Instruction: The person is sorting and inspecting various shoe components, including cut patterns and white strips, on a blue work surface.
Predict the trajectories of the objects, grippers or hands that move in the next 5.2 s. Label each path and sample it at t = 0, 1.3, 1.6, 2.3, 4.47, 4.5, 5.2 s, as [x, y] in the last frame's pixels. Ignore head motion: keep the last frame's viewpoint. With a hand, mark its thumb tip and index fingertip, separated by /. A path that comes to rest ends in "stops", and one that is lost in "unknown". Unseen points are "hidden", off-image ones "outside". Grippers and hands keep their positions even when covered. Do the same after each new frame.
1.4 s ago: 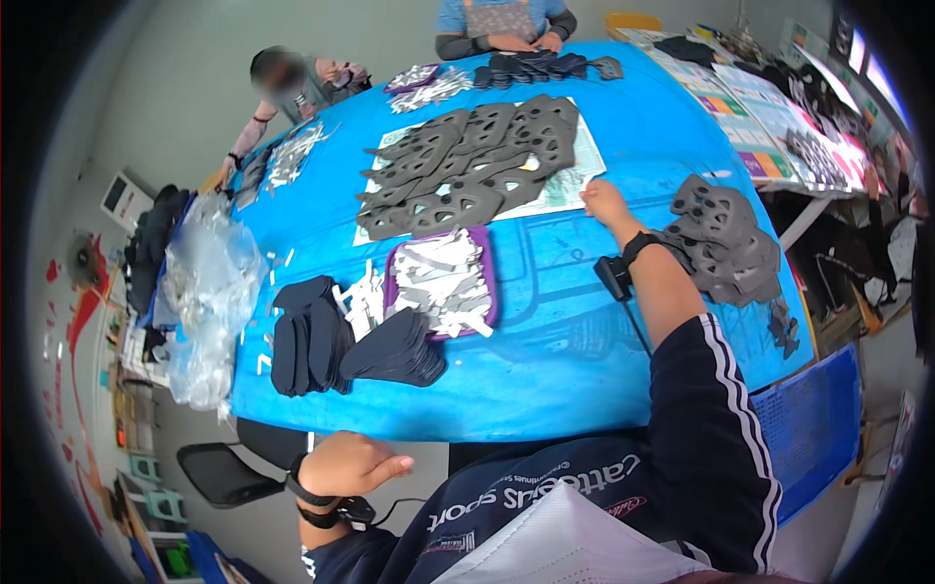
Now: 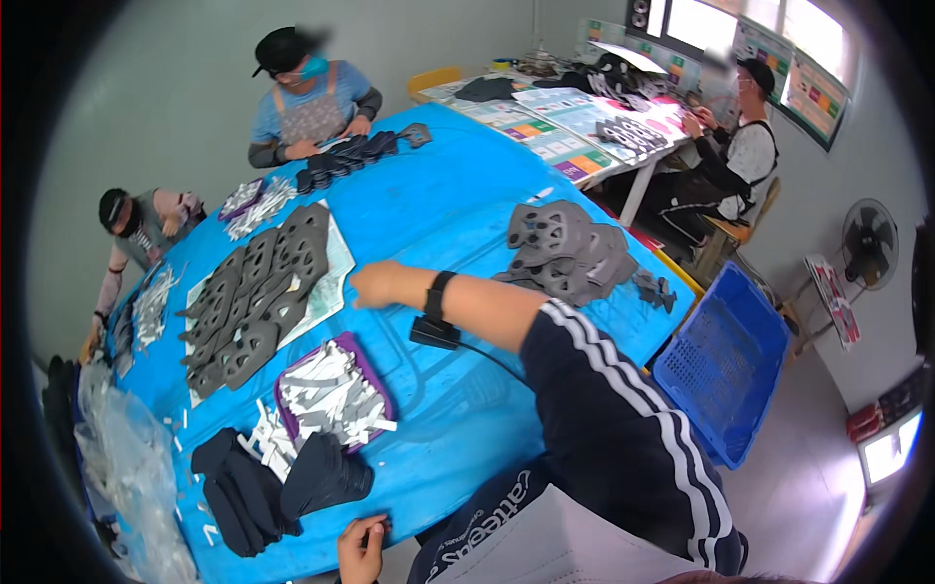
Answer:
left hand: [378, 524]/[379, 517] [462, 389]/[466, 391] [460, 391]/[460, 391] stops
right hand: [359, 308]/[361, 287] [555, 385]/[552, 377] [729, 497]/[736, 501] [755, 568]/[778, 539] [744, 569]/[758, 564] [744, 566]/[759, 565] [733, 576]/[752, 578]

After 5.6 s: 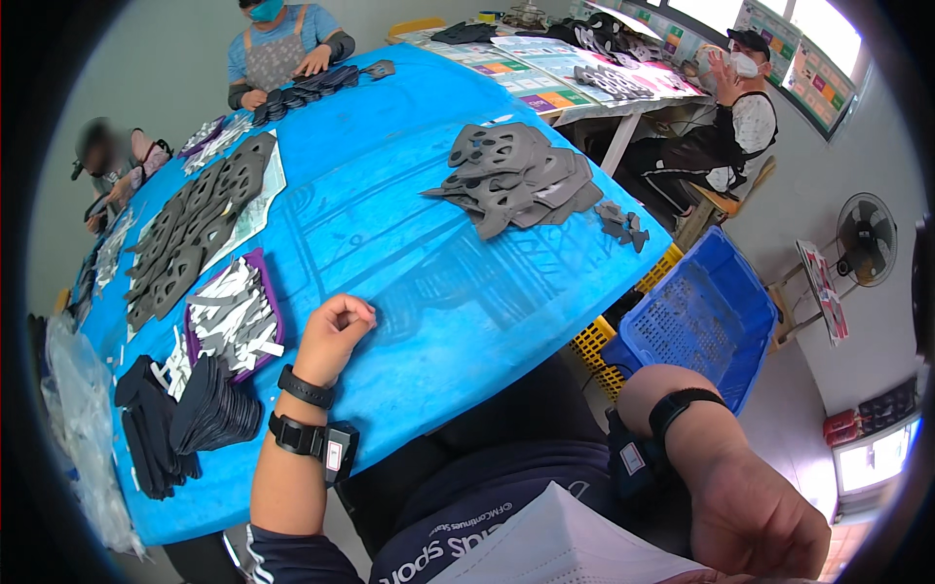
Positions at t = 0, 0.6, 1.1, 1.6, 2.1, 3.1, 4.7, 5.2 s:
left hand: [368, 321]/[366, 317] [362, 299]/[370, 281] [367, 306]/[372, 286] [369, 306]/[373, 287] [371, 304]/[376, 286] [368, 304]/[373, 287] [374, 301]/[380, 283] [363, 304]/[368, 285]

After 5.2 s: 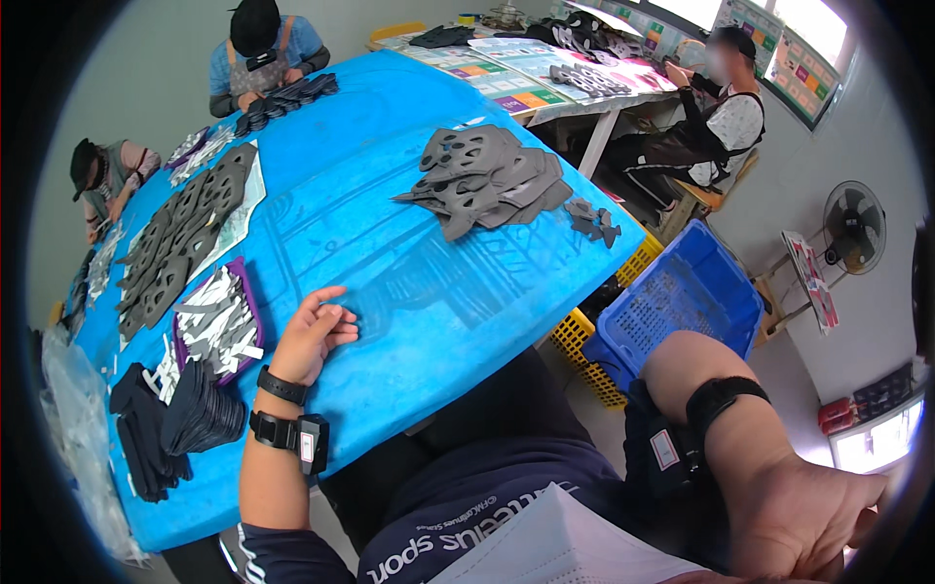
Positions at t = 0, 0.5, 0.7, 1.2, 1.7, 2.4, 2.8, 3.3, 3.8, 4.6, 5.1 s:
grey shoe panel with cut-outs: [470, 150] [470, 150] [470, 150] [470, 150] [464, 148] [310, 335] [287, 380] [283, 384] [343, 383] [393, 241] [450, 276]
small pile of grey shoe panels: [489, 185] [489, 185] [489, 185] [489, 185] [489, 185] [489, 185] [501, 197] [383, 223] [365, 227] stops
left hand: [335, 309]/[340, 291] [335, 308]/[341, 292] [333, 306]/[339, 289] [340, 313]/[345, 296] [368, 448]/[376, 395] [299, 357]/[307, 300] [255, 391]/[299, 346] [246, 388]/[303, 353] [256, 357]/[355, 351] [377, 407]/[369, 341] [249, 363]/[247, 351]

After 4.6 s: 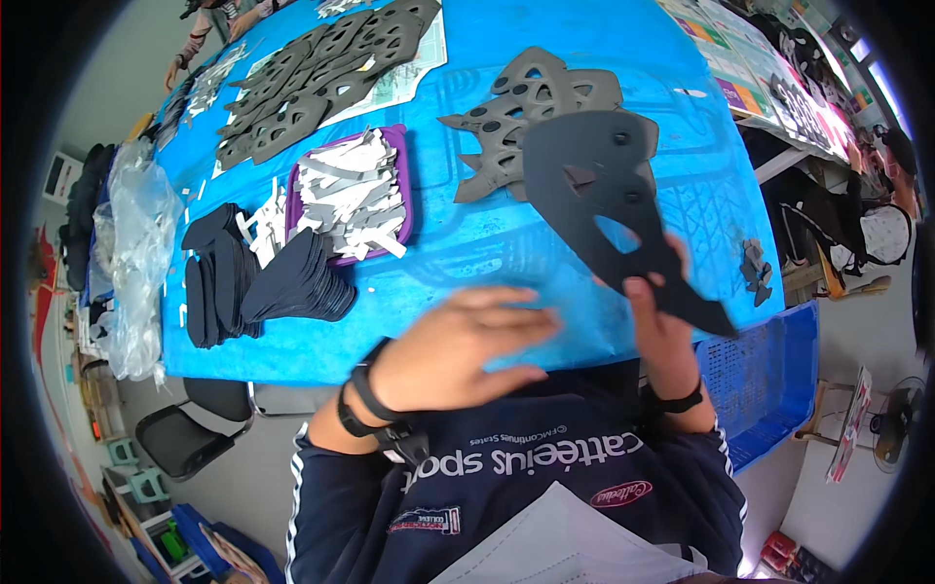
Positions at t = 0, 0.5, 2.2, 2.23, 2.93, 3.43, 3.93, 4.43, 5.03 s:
grey shoe panel with cut-outs: [611, 209] [624, 247] [459, 298] [462, 298] [396, 297] [389, 290] [390, 288] [442, 325] [435, 320]
small white strip: [390, 244] [385, 231] hidden hidden [522, 333] [522, 333] [522, 333] hidden hidden
left hand: [521, 368]/[549, 308] [383, 247]/[386, 234] [466, 330]/[458, 329] [465, 329]/[457, 329] [389, 327]/[396, 308] [378, 325]/[386, 289] [373, 319]/[383, 297] [447, 353]/[436, 321] [426, 350]/[418, 316]
right hand: [621, 283]/[632, 235] [653, 290]/[668, 258] [564, 329]/[576, 334] [561, 331]/[573, 336] [858, 301]/[868, 280] [836, 450]/[796, 470] [708, 403]/[832, 270] [553, 372]/[544, 277] [534, 331]/[536, 320]

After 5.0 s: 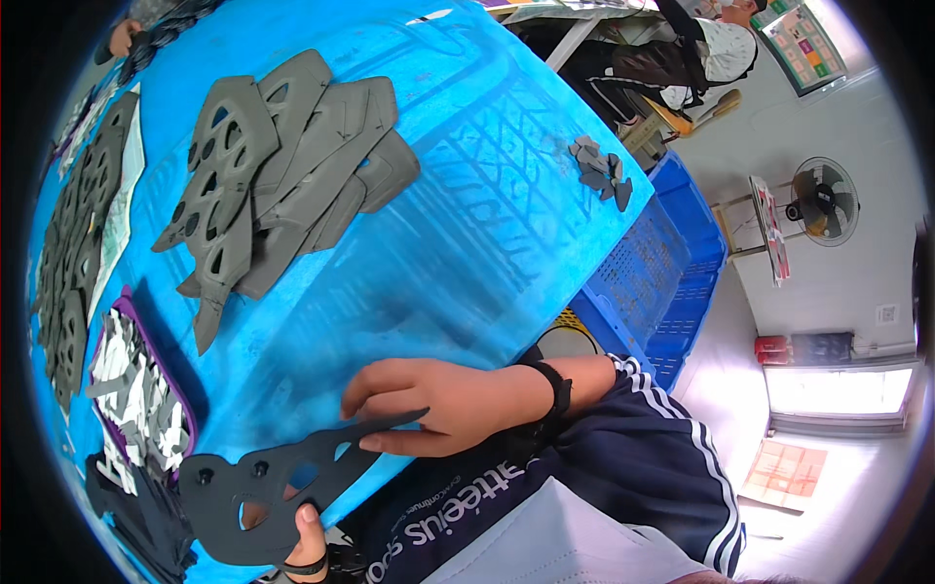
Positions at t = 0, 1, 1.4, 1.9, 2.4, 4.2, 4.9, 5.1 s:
grey shoe panel with cut-outs: [278, 489] [275, 473] [280, 459] [291, 466] [277, 465] [327, 468] stops
left hand: [303, 501]/[273, 471] [294, 493]/[283, 471] [305, 485]/[283, 459] [351, 502]/[313, 472] [298, 477]/[279, 455] [342, 499]/[340, 493] [332, 493]/[336, 484] [332, 491]/[335, 489]
right hand: [372, 439]/[366, 423] [380, 437]/[380, 412] [385, 421]/[383, 406] [385, 416]/[390, 402] [404, 454]/[398, 434] [424, 416]/[434, 402] stops

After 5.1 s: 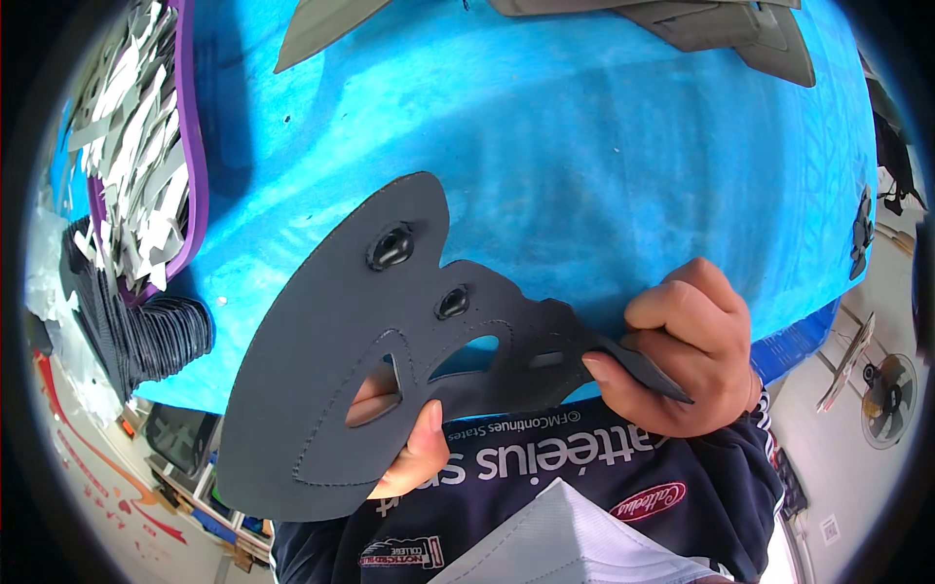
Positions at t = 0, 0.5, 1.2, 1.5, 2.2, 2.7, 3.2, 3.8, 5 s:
grey shoe panel with cut-outs: [418, 355] [421, 353] [406, 376] [794, 171] [770, 142] [818, 161] [527, 377] [483, 363] [483, 348]
small white strip: hidden hidden hidden hidden [131, 105] [454, 301] hidden hidden hidden
left hand: [415, 397]/[420, 393] [426, 396]/[415, 386] [454, 462]/[421, 366] [207, 419]/[150, 364] [120, 128]/[119, 123] [346, 371]/[352, 353] [396, 545]/[356, 433] [413, 422]/[372, 393] [383, 408]/[367, 397]
right hand: [603, 358]/[634, 349] [591, 356]/[623, 345] [575, 416]/[586, 368] [801, 297]/[814, 276] [777, 253]/[778, 240] [808, 292]/[809, 270] [691, 409]/[690, 391] [621, 365]/[646, 341] [605, 364]/[638, 332]

